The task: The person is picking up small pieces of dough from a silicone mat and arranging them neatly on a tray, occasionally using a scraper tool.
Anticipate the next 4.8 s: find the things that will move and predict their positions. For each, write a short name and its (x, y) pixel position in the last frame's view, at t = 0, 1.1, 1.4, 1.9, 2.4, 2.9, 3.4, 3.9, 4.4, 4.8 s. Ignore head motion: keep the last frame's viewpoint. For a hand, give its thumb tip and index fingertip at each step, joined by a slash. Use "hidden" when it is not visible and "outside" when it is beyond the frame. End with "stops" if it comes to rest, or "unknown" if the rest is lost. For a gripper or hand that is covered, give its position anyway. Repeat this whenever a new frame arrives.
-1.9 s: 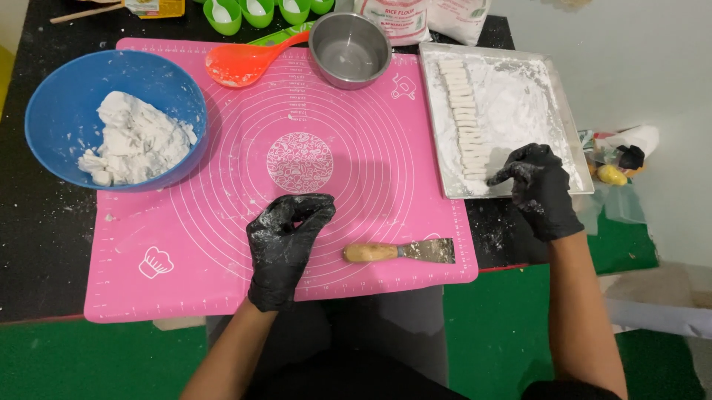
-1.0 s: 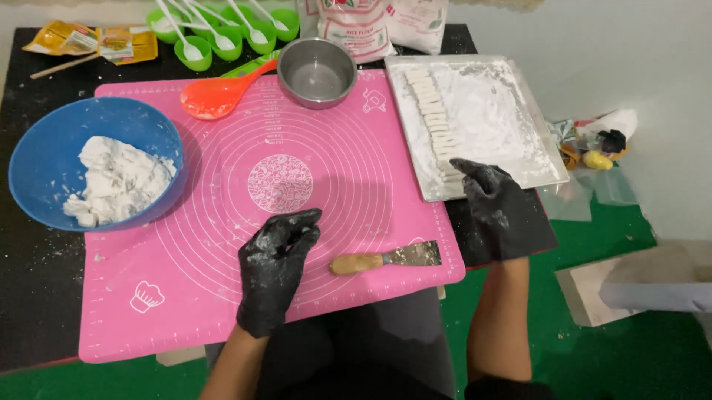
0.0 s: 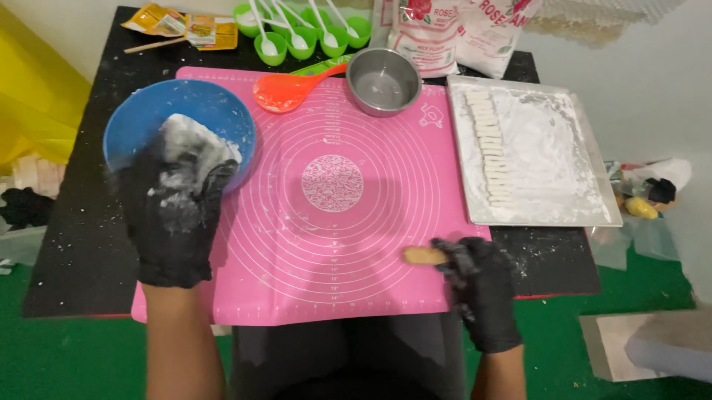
blue plastic bowl of dough: (179, 139) (360, 233) (369, 235) (367, 227) (356, 222) (261, 164) (170, 143) stops
wooden-handled metal scraper: (447, 257) (407, 300) stops
small lump of white dough: hidden hidden hidden hidden (404, 188) (422, 168) (419, 178) (341, 115) (321, 145) (304, 169)
left hand: (215, 162)/(193, 147) (322, 208)/(352, 165) (330, 210)/(361, 171) (330, 203)/(356, 154) (307, 188)/(317, 137) (208, 177)/(202, 134) (128, 168)/(142, 175) (283, 175)/(265, 129) (271, 146)/(280, 120) (268, 157)/(279, 126)
right hand: (443, 262)/(436, 237) (370, 210)/(373, 180) (378, 208)/(378, 192) (371, 244)/(368, 184) (384, 212)/(379, 182) (383, 172)/(395, 159) (411, 133)/(408, 170) (331, 122)/(336, 106) (311, 234)/(306, 220) (301, 165)/(309, 183)

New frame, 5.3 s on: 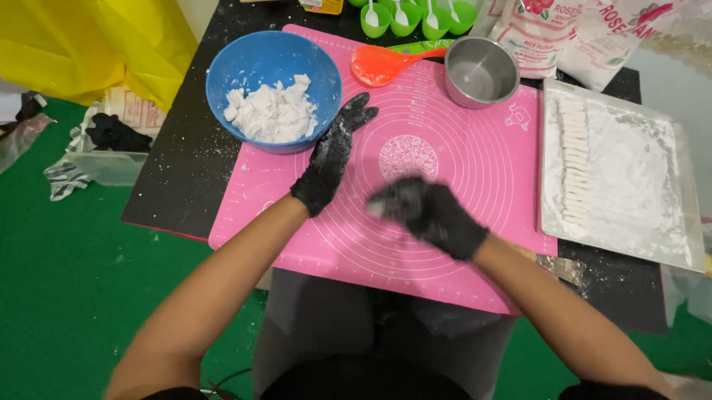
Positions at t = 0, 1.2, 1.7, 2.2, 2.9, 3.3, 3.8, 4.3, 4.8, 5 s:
small lump of white dough: (378, 208) (424, 227) (404, 235) (382, 243) (442, 238) (475, 236) (485, 214) (454, 188) (448, 192) (445, 194)
left hand: (333, 122)/(357, 100) (335, 124)/(369, 110) (299, 160)/(319, 129) (326, 191)/(330, 145) (328, 205)/(345, 166) (333, 219)/(347, 166) (383, 221)/(381, 166) (414, 158)/(426, 129) (440, 154)/(437, 124) (478, 200)/(470, 148)
right hand: (384, 201)/(368, 192) (426, 232)/(415, 220) (332, 164)/(323, 153) (372, 198)/(358, 191) (410, 264)/(387, 268) (495, 265)/(463, 255) (480, 223)/(470, 206) (453, 189)/(442, 167) (444, 206)/(444, 176) (478, 174)/(469, 162)

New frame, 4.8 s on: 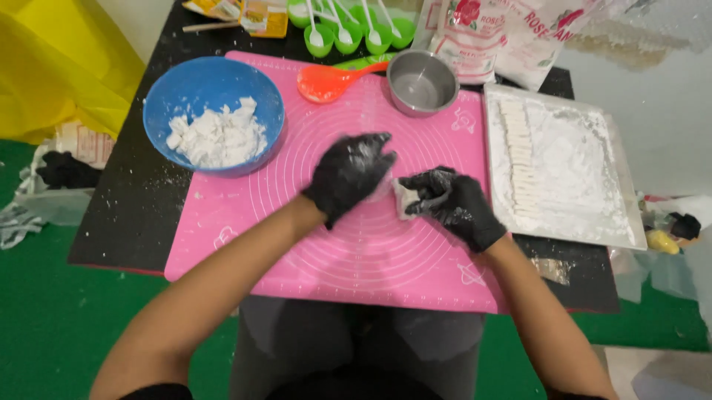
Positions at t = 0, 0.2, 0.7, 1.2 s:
left hand: (395, 164)/(390, 135) (435, 204)/(424, 155) (413, 172)/(419, 143) (378, 154)/(395, 138)
right hand: (406, 213)/(402, 184) (432, 179)/(423, 169) (419, 81)/(417, 81) (410, 163)/(408, 163)

